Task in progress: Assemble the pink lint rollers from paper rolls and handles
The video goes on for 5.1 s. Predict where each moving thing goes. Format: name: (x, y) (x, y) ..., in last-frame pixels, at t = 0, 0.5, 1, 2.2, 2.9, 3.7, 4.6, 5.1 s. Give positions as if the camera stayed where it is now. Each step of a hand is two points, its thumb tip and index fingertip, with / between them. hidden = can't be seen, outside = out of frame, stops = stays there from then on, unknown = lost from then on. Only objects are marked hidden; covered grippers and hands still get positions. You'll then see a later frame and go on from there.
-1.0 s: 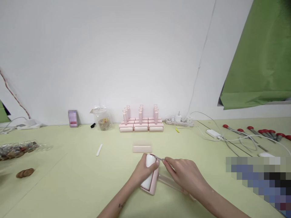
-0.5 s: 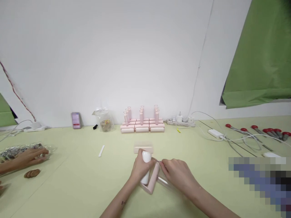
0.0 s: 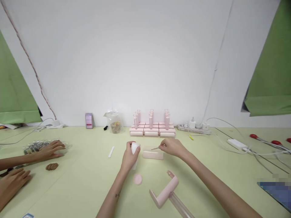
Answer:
thin metal pry tool: (157, 148) (144, 152) (142, 166) (148, 143) (147, 143) (156, 142) (180, 196) hidden
white paper roll: (135, 154) (125, 150) (131, 151) (140, 154) (135, 153) (137, 149) (139, 148) (136, 150)
pink roller frame: (166, 191) (166, 191) (166, 191) (166, 191) (166, 191) (166, 191) (167, 190) (174, 171)
clear roller handle: (181, 206) (181, 206) (181, 206) (181, 206) (181, 206) (181, 206) (182, 197) (180, 183)
translucent pink roller cover: (153, 154) (144, 162) hidden (148, 160) (148, 160) (148, 160) (141, 154) (137, 156)
round pink end cap: (138, 179) (138, 179) (141, 163) (147, 151) (146, 152) hidden hidden hidden
left hand: (138, 146)/(135, 143) (127, 143)/(124, 141) (135, 149)/(134, 146) (142, 156)/(143, 150) (139, 154)/(137, 147) (145, 148)/(139, 142) (147, 154)/(142, 143) (173, 167)/(174, 171)
right hand: (162, 147)/(162, 152) (151, 158)/(149, 158) (146, 166)/(143, 167) (147, 150)/(145, 150) (147, 147)/(145, 148) (157, 143)/(155, 143) (179, 201)/(181, 195) (178, 186)/(171, 178)

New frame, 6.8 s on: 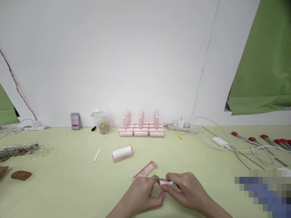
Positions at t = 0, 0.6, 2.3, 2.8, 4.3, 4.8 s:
thin metal pry tool: (165, 180) (177, 177) (206, 146) hidden (169, 167) (162, 165)
white paper roll: (122, 153) (122, 153) (122, 153) (121, 153) (113, 150) (113, 150)
pink roller frame: (145, 171) (145, 171) (199, 155) stops
clear roller handle: (157, 187) (146, 171) (212, 163) stops
translucent pink roller cover: (123, 159) (123, 159) (123, 159) (124, 157) (114, 155) (114, 155)
pink heart loop cap: (166, 183) (175, 179) hidden (213, 157) stops
white paper roll: (157, 134) (157, 134) (157, 134) (155, 135) (142, 175) (143, 175)
pink roller frame: (157, 130) (157, 130) (157, 130) (155, 131) (150, 177) (149, 180)
clear roller handle: (157, 122) (157, 122) (157, 122) (157, 123) (166, 175) (164, 183)
pink heart loop cap: hidden hidden (157, 114) (157, 115) (186, 175) hidden
left hand: (162, 192)/(162, 189) (150, 170)/(150, 167) (202, 160)/(197, 156) (123, 158)/(121, 146) (151, 166)/(151, 165) (152, 166)/(149, 160)
right hand: (165, 185)/(169, 187) (182, 177)/(178, 171) (208, 151)/(208, 153) (157, 133)/(157, 130) (175, 166)/(168, 156) (169, 170)/(161, 166)

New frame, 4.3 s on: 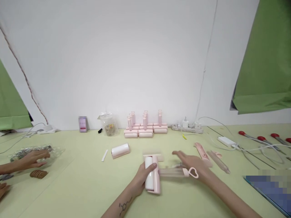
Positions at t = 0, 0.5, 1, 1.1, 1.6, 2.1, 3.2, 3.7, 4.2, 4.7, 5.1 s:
thin metal pry tool: (175, 166) (167, 163) (161, 164) (159, 162) (160, 162) (159, 167) (161, 142) (150, 145) (151, 145) (156, 143) (159, 140)
white paper roll: (149, 173) (149, 172) (150, 174) (151, 174) (151, 171) (148, 172) (150, 152) (146, 153) (148, 154) (142, 151) (144, 145)
pink roller frame: (156, 175) (156, 177) (157, 180) (157, 180) (158, 178) (156, 190) (157, 192) stops
clear roller handle: (171, 173) (170, 179) (166, 179) (165, 179) (164, 176) (174, 203) stops
pink heart loop cap: (191, 173) hidden hidden hidden hidden (192, 214) hidden hidden hidden hidden hidden
left hand: (157, 164)/(157, 165) (158, 165)/(155, 159) (159, 166)/(156, 161) (158, 165)/(155, 162) (158, 163)/(152, 162) (156, 169)/(149, 162) (156, 154)/(151, 147) (150, 156)/(148, 149) (152, 157)/(149, 150) (147, 151)/(143, 145) (149, 148)/(145, 138)
right hand: (181, 166)/(173, 156) (175, 168)/(167, 164) (169, 171)/(161, 162) (169, 173)/(159, 162) (166, 168)/(158, 162) (162, 165)/(160, 174) (165, 147)/(160, 144) (153, 152)/(149, 150) (155, 151)/(151, 149) (157, 146)/(155, 148) (163, 141)/(160, 140)

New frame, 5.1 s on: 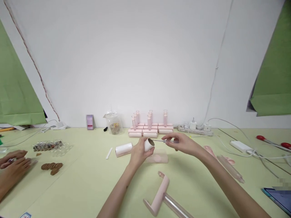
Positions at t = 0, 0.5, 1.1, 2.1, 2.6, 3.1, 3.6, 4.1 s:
thin metal pry tool: (163, 141) (155, 133) (139, 177) (148, 151) (179, 140) (198, 162) (196, 163) (197, 164)
white paper roll: (147, 145) (127, 138) (114, 143) (116, 143) (145, 146) (157, 153) (155, 150) (153, 151)
round pink end cap: hidden (137, 169) (139, 175) hidden hidden hidden hidden hidden
left hand: (152, 148)/(148, 139) (131, 134)/(125, 130) (119, 139)/(111, 136) (121, 140)/(114, 136) (152, 149)/(147, 140) (165, 157)/(161, 149) (152, 153)/(152, 146) (151, 154)/(150, 149)
right hand: (166, 142)/(163, 141) (159, 140)/(156, 136) (144, 176)/(141, 177) (150, 153)/(148, 155) (172, 143)/(167, 144) (192, 163)/(186, 164) stops

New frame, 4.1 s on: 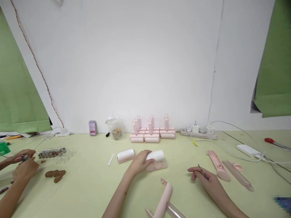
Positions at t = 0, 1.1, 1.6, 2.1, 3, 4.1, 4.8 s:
thin metal pry tool: (201, 170) hidden hidden hidden (192, 171) (202, 194) (210, 155)
white paper roll: (155, 156) (129, 153) stops
pink roller frame: (163, 202) hidden (174, 183) (184, 169) (183, 207) (183, 207) (215, 191)
clear roller handle: (176, 212) hidden hidden (184, 196) (174, 176) (163, 193) hidden
translucent pink roller cover: (157, 165) (129, 158) stops
pink heart loop cap: hidden hidden hidden hidden (182, 170) (192, 187) hidden
left hand: (153, 160)/(152, 154) (154, 165)/(153, 162) (178, 185)/(176, 192) (190, 168)/(187, 170) (182, 176)/(183, 179) (170, 181)/(166, 175) outside/(222, 182)

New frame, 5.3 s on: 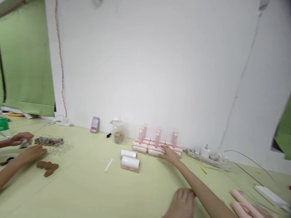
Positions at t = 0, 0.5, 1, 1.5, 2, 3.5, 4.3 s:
thin metal pry tool: (204, 189) (182, 186) (200, 162) (194, 182) (187, 203) (187, 210) (177, 185)
white paper roll: (156, 153) (170, 195) (178, 168) (163, 203) (169, 216) (168, 204) (162, 181)
pink roller frame with handle: (156, 148) (171, 186) (181, 159) (171, 207) outside outside outside
translucent pink roller cover: hidden (171, 202) (168, 187) (177, 194) stops
left hand: outside/(204, 196) (167, 195)/(154, 168) (162, 187)/(150, 163) (170, 199)/(167, 191) (175, 213)/(173, 198) (174, 204)/(168, 195) (166, 184)/(160, 178)
right hand: (161, 153)/(162, 148) (184, 196)/(180, 185) (189, 159)/(185, 158) outside/(204, 204) (202, 217)/(193, 208) outside/(180, 203) (185, 198)/(175, 186)

